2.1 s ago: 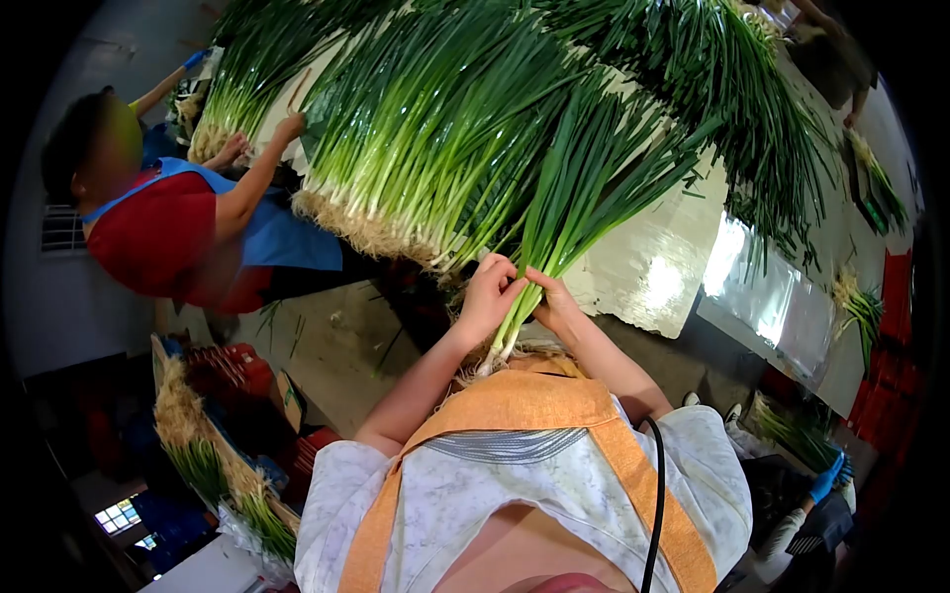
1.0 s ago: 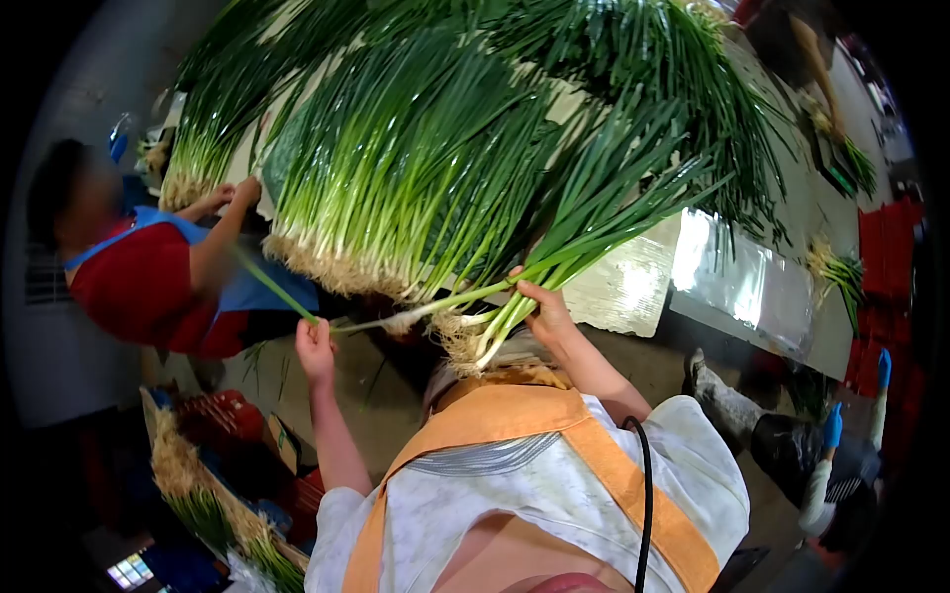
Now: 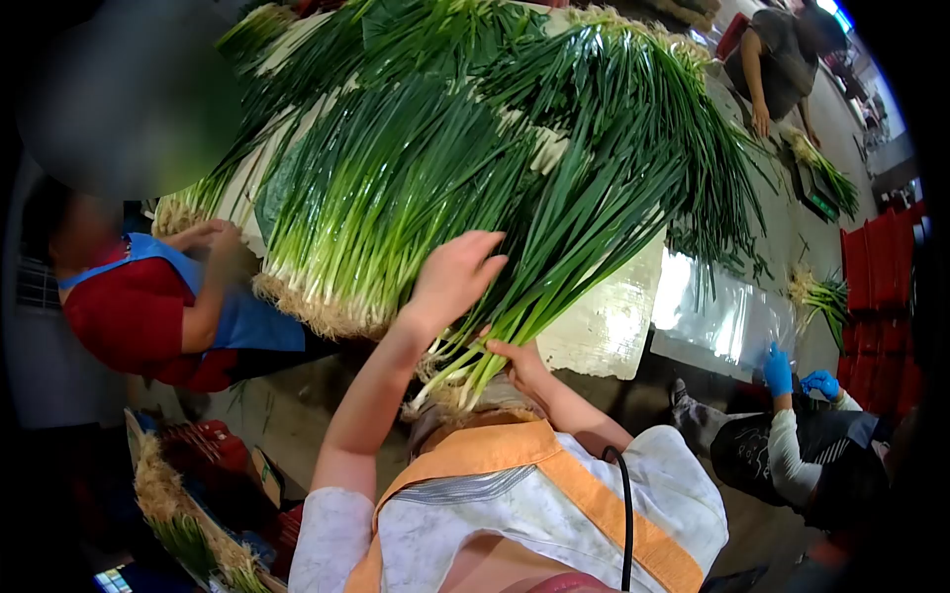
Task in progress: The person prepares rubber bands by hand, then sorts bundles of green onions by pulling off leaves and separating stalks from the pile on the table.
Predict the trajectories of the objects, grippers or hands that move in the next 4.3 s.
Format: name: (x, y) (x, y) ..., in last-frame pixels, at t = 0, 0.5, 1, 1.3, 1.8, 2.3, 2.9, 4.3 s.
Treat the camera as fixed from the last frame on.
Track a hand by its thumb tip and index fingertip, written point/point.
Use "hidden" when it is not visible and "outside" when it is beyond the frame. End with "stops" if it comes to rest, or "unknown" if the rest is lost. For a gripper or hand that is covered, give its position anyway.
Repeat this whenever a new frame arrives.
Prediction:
bunch of green onions: (557, 274) (549, 268) (547, 268) (546, 266) (548, 271) (547, 270) (534, 308) (298, 583)
left hand: (499, 260)/(495, 236) (566, 197)/(558, 197) (518, 164)/(508, 161) (530, 190)/(518, 181) (493, 160)/(477, 149) (520, 364)/(492, 308) (494, 393)/(485, 328) outside/(346, 587)
right hand: (488, 345)/(493, 325) (471, 359)/(473, 339) (470, 360)/(472, 339) (468, 362)/(469, 342) (479, 356)/(482, 335) (503, 319)/(494, 317) (529, 344)/(488, 318) outside/(328, 590)

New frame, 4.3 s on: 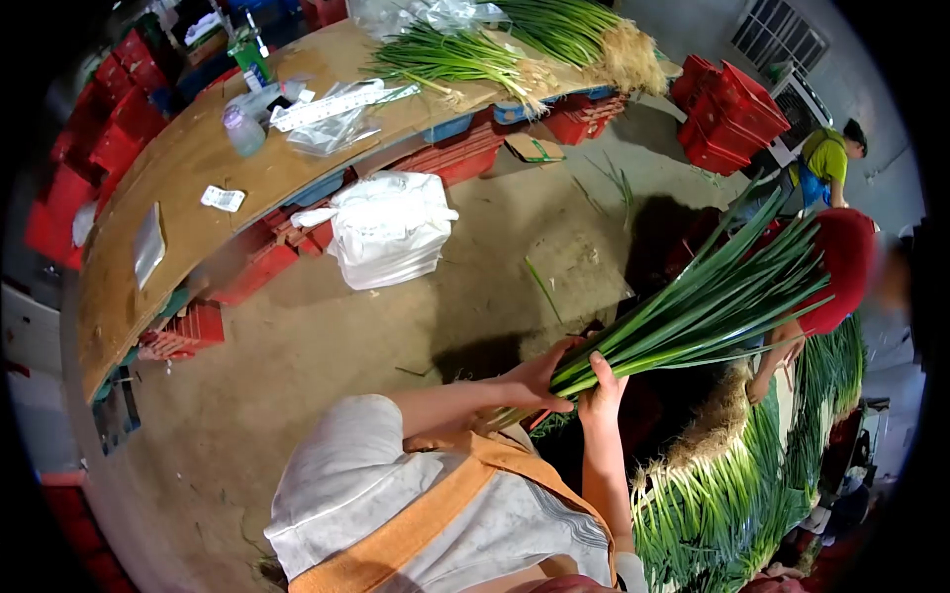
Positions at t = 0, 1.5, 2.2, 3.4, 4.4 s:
bunch of green onions: (661, 334) (276, 358) (171, 303) (194, 208) (194, 215)
left hand: (570, 410)/(580, 343) (309, 398)/(311, 390) (177, 328)/(168, 318) (204, 236)/(188, 228) (237, 226)/(237, 212)
right hand: (597, 357)/(608, 336) (395, 451)/(378, 432) (248, 379)/(252, 367) (290, 404)/(301, 398) (296, 420)/(308, 413)

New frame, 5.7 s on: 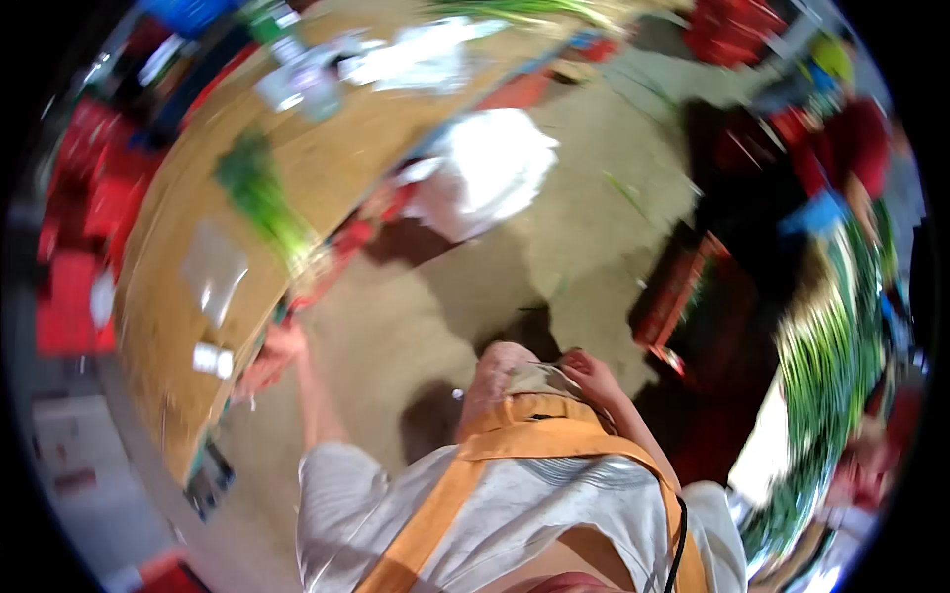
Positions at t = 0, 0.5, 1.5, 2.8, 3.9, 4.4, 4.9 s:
left hand: (293, 314)/(271, 317) (498, 355)/(491, 347) (778, 340)/(782, 334) (826, 342)/(834, 340) (803, 363)/(805, 360) (815, 374)/(811, 376) (815, 381)/(814, 380)
right hand: (566, 371)/(567, 358) (672, 405)/(667, 401) (731, 443)/(728, 444) (769, 432)/(766, 433) (795, 387)/(792, 386) (796, 376)/(789, 383) (799, 386)/(796, 387)

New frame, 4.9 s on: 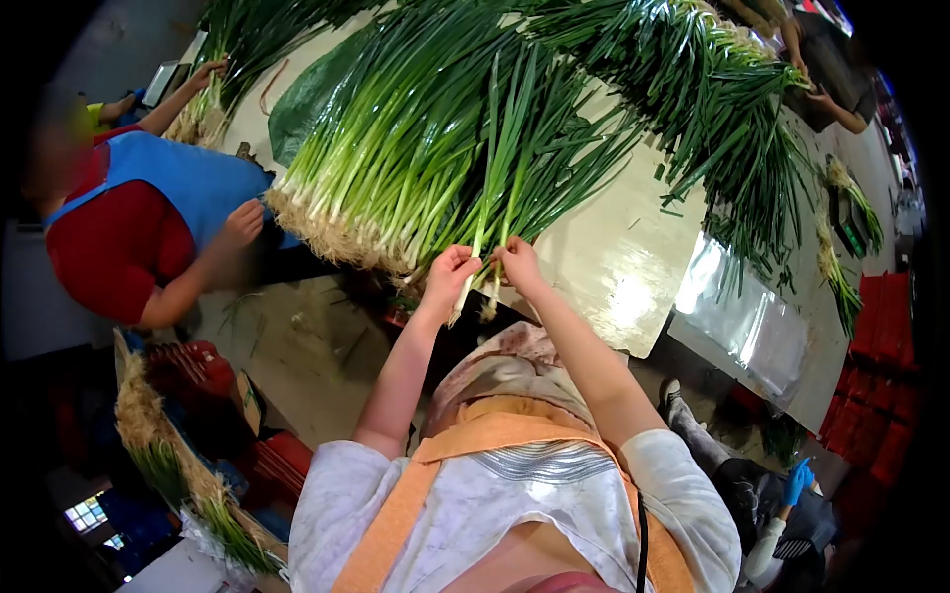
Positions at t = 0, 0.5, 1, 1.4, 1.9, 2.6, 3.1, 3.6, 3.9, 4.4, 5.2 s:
bunch of green onions: (497, 193) (524, 218) (527, 225) (524, 229) (523, 231) (544, 221) (579, 218) (568, 229) (562, 234) (612, 231) (565, 241)
green onion leaf: hidden hidden hidden hidden (501, 204) (331, 228) (355, 225) stops
left hand: (479, 259)/(478, 255) (496, 280)/(498, 283) (514, 265)/(506, 272) (507, 266)/(504, 278) (505, 259)/(505, 271) (367, 289)/(375, 292) (435, 236)/(426, 222) (515, 296)/(506, 287) (527, 319)/(524, 304) (441, 234)/(435, 212) (538, 280)/(523, 271)
right hand: (497, 250)/(500, 251) (506, 285)/(508, 286) (505, 294)/(513, 296) (503, 296)/(511, 299) (513, 285)/(503, 286) (537, 295)/(541, 295) (554, 283)/(555, 284) (540, 280)/(536, 274) (541, 285)/(540, 280) (586, 288)/(586, 277) (531, 301)/(543, 282)

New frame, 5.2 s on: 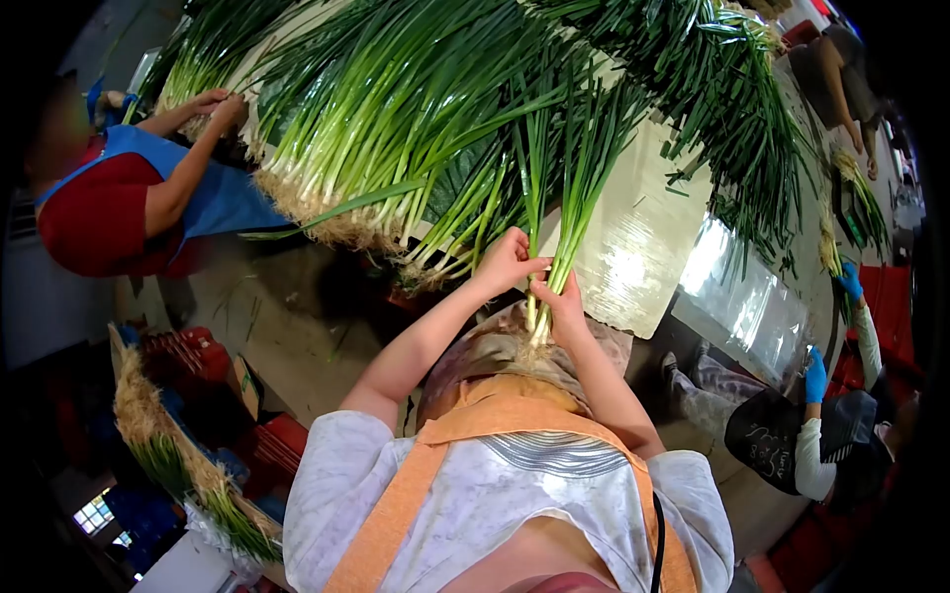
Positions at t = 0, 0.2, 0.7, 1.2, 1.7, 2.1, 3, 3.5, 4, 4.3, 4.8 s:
bunch of green onions: (572, 219) (572, 224) (626, 245) (626, 251) (634, 256) (633, 261) (631, 260) (630, 259) (631, 262) (629, 262) (622, 250)
green onion leaf: hidden hidden hidden hidden hidden hidden hidden hidden hidden (588, 224) (519, 246)
left hand: (543, 259)/(528, 250) (547, 241)/(543, 241) (621, 267)/(612, 262) (616, 264)/(604, 261) (623, 281)/(622, 266) (616, 260)/(614, 255) (617, 257)/(615, 261) (608, 259)/(605, 268) (606, 265)/(603, 273) (592, 261)/(592, 268) (527, 260)/(532, 265)
right hand: (537, 282)/(549, 262) (547, 288)/(557, 264) (602, 308)/(598, 295) (603, 308)/(597, 300) (609, 309)/(600, 299) (617, 313)/(610, 303) (611, 309)/(605, 301) (601, 302)/(601, 295) (612, 302)/(598, 304) (605, 297)/(596, 296) (596, 281)/(593, 283)

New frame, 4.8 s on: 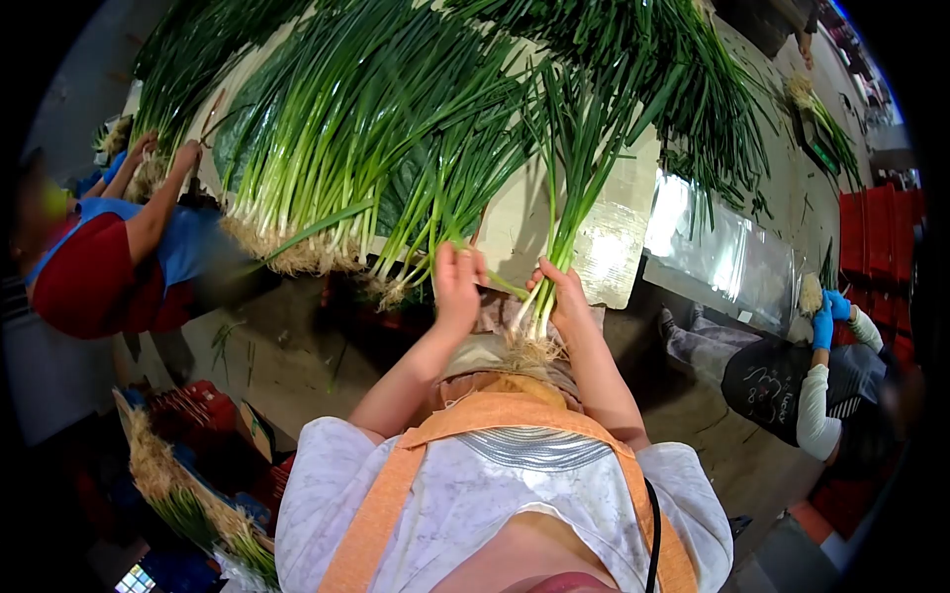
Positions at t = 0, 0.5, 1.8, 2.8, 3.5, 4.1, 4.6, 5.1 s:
bunch of green onions: (567, 222) (560, 212) (567, 225) (549, 220) (555, 215) (577, 192) (571, 189) (551, 196)
green onion leaf: (453, 237) (286, 301) hidden hidden hidden hidden hidden hidden
single green onion: hidden hidden hidden hidden hidden hidden (359, 172) (501, 202)
left hand: (463, 249)/(469, 254) (345, 329)/(346, 326) (547, 211)/(534, 195) (510, 193)/(508, 194) (472, 217)/(474, 224) (357, 235)/(343, 203) (369, 202)/(354, 194) (473, 251)/(484, 248)
right hand: (546, 259)/(545, 262) (532, 248)/(528, 253) (540, 285)/(545, 271) (529, 283)/(536, 266) (540, 281)/(547, 267) (562, 258)/(567, 254) (553, 254)/(560, 250) (527, 247)/(534, 242)

